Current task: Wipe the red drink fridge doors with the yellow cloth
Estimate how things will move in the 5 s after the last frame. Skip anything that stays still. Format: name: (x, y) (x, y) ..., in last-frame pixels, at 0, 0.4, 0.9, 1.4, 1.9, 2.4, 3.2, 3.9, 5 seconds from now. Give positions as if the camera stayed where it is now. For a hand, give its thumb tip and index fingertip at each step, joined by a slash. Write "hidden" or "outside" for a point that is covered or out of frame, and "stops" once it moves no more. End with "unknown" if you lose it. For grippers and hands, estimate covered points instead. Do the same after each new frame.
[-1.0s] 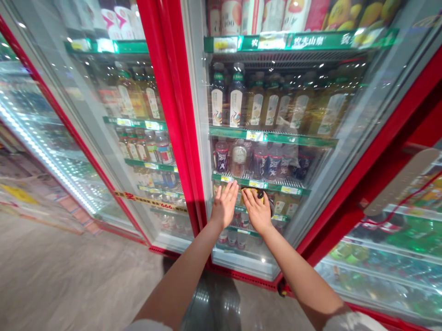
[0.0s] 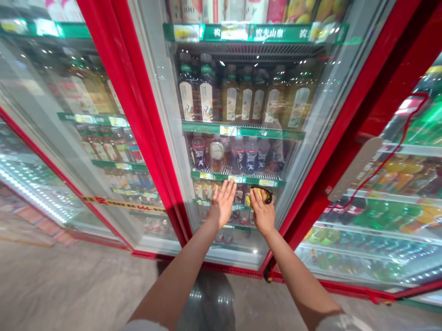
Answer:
yellow cloth with black trim: (259, 197) (282, 198) (295, 202) (292, 209) (295, 201) (303, 179) (302, 182) (273, 183) (246, 188)
left hand: (229, 203)/(236, 183) (238, 203)/(246, 184) (257, 203)/(268, 186) (269, 207)/(281, 189) (272, 205)/(283, 187) (275, 196)/(286, 178) (259, 195)/(269, 179) (242, 196)/(252, 180) (214, 195)/(217, 175)
right hand: (259, 204)/(251, 189) (278, 204)/(275, 186) (293, 208)/(287, 193) (292, 214)/(285, 200) (291, 210)/(292, 191) (297, 189)/(307, 168) (294, 196)/(298, 175) (270, 194)/(265, 175) (244, 197)/(234, 181)

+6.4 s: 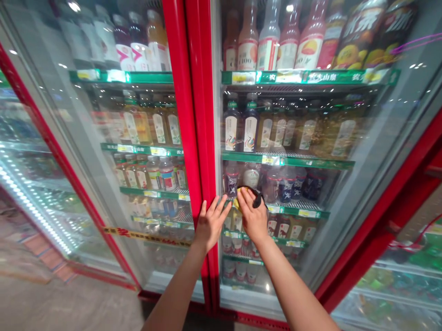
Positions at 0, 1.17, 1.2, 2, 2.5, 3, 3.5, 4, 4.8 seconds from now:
yellow cloth with black trim: (249, 198) (225, 203) (224, 201) (235, 198) (243, 196) (255, 197) (281, 197) (305, 200) (347, 191)
left hand: (219, 217)/(232, 203) (202, 224)/(210, 205) (202, 224)/(210, 206) (207, 221)/(210, 199) (212, 217)/(212, 197) (230, 212)/(230, 193) (252, 208)/(255, 188) (266, 212)/(270, 191) (290, 216)/(293, 192)
right hand: (248, 209)/(238, 192) (220, 210)/(208, 201) (220, 209)/(207, 199) (231, 206)/(221, 189) (239, 206)/(232, 186) (253, 207)/(244, 188) (276, 207)/(272, 185) (297, 210)/(300, 188) (333, 200)/(341, 178)

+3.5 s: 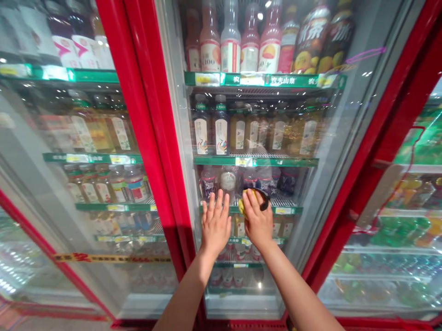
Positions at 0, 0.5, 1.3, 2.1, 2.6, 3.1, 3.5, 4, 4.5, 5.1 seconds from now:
yellow cloth with black trim: (253, 200) (277, 202) (313, 190) (314, 195) (340, 191) (348, 176) (340, 173) (317, 169) (311, 150) (323, 151)
left hand: (228, 214)/(228, 194) (242, 217)/(243, 196) (265, 218)/(265, 195) (290, 218)/(296, 195) (299, 219)/(308, 198) (299, 204)/(312, 182) (297, 201)/(309, 179) (285, 201)/(292, 178) (276, 203)/(280, 180) (295, 193)/(305, 169)
right hand: (250, 211)/(244, 190) (271, 211)/(271, 190) (302, 198)/(306, 178) (309, 207)/(305, 188) (336, 199)/(339, 175) (340, 181)/(353, 157) (332, 182)/(332, 164) (309, 182)/(305, 163) (300, 166)/(297, 146) (325, 150)/(314, 127)

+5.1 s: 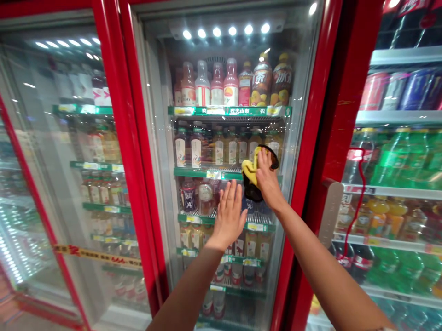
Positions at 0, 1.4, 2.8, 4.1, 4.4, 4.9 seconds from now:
yellow cloth with black trim: (258, 171) (249, 187) (185, 172) (161, 177) (163, 194) (142, 190)
left hand: (244, 208)/(240, 186) (261, 197)/(266, 184) (197, 174)/(197, 159) (178, 180)/(166, 165) (168, 200)/(172, 184) (146, 195)/(151, 178)
right hand: (253, 170)/(255, 151) (276, 194)/(268, 176) (244, 196)/(235, 178) (207, 196)/(195, 181) (201, 200)/(188, 183) (190, 199)/(177, 186)

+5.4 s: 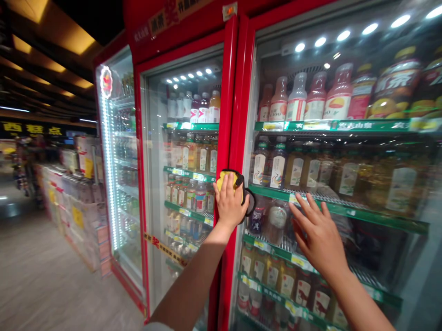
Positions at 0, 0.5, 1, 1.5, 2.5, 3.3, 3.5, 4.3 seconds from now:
yellow cloth with black trim: (233, 191) (237, 159) (247, 184) (252, 172) (289, 177) (365, 160) (365, 186) (430, 153)
left hand: (245, 193)/(243, 180) (247, 161)/(246, 144) (261, 187)/(257, 169) (265, 172)/(261, 156) (304, 177)/(310, 159) (390, 169)/(405, 145) (382, 199)/(403, 183) outside
right hand: (297, 222)/(287, 205) (302, 221)/(293, 202) (306, 226)/(297, 208) (324, 224)/(314, 204) (389, 209)/(374, 198) outside/(425, 209) outside/(439, 216) outside

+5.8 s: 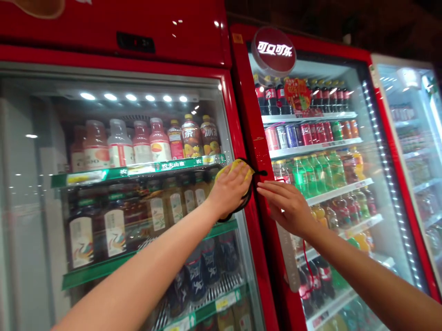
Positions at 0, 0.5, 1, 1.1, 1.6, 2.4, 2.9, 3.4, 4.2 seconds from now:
yellow cloth with black trim: (234, 184) (217, 168) (199, 168) (174, 162) (149, 183) (137, 210) (105, 210) (60, 221) outside
left hand: (246, 189)/(252, 175) (228, 176)/(232, 156) (212, 174)/(214, 155) (192, 164)/(191, 148) (169, 184)/(170, 166) (153, 215)/(162, 197) (124, 212)/(129, 193) (86, 224)/(93, 201) outside/(16, 237)
right hand: (269, 198)/(253, 190) (251, 184)/(239, 169) (245, 189)/(233, 169) (246, 189)/(233, 168) (224, 193)/(212, 173) (179, 194)/(160, 169) (171, 198)/(148, 176) (171, 204)/(151, 184) (98, 229)/(64, 218)

